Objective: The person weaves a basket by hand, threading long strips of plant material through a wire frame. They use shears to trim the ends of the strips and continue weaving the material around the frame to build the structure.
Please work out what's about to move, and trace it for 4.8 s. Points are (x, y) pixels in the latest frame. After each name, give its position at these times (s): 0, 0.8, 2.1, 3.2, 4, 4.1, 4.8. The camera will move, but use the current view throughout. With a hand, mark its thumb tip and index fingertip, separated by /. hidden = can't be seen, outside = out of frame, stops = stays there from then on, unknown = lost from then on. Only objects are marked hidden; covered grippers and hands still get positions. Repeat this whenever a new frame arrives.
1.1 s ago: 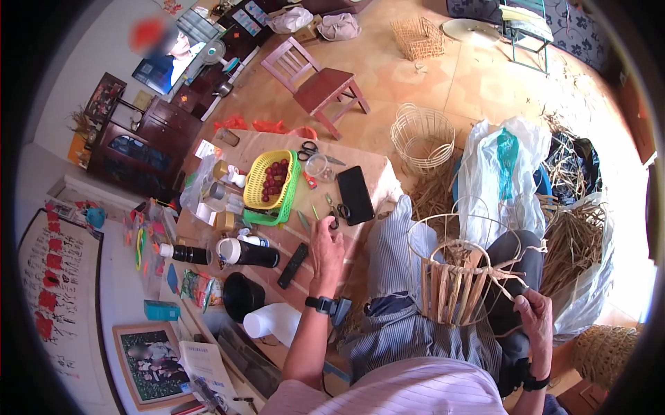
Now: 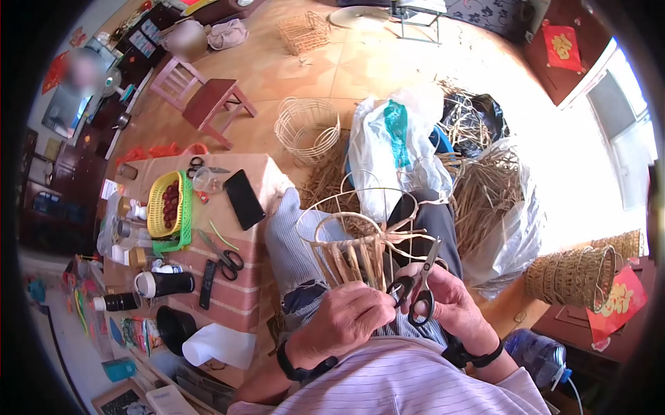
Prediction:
black-handled shears: (418, 288) (417, 271) (399, 263) (418, 240) (217, 216) (220, 218) (238, 215)
partly woven wire basket frame: (355, 249) (388, 255) (377, 255) (355, 229) (355, 247) (354, 248) (380, 248)
bunch of dried strip ends: (414, 226) (432, 217) (437, 189) hidden hidden hidden hidden
left hand: (388, 314)/(387, 316) (402, 225)/(401, 216) (410, 219)/(411, 209) (425, 260)/(412, 233) (218, 217)/(214, 220) (217, 217)/(212, 216) (382, 241)/(385, 225)
right hand: (417, 309)/(401, 273) (424, 290)/(423, 260) (403, 275)/(403, 241) (413, 266)/(423, 239) (385, 257)/(394, 240) (387, 256)/(395, 242) (403, 248)/(399, 266)

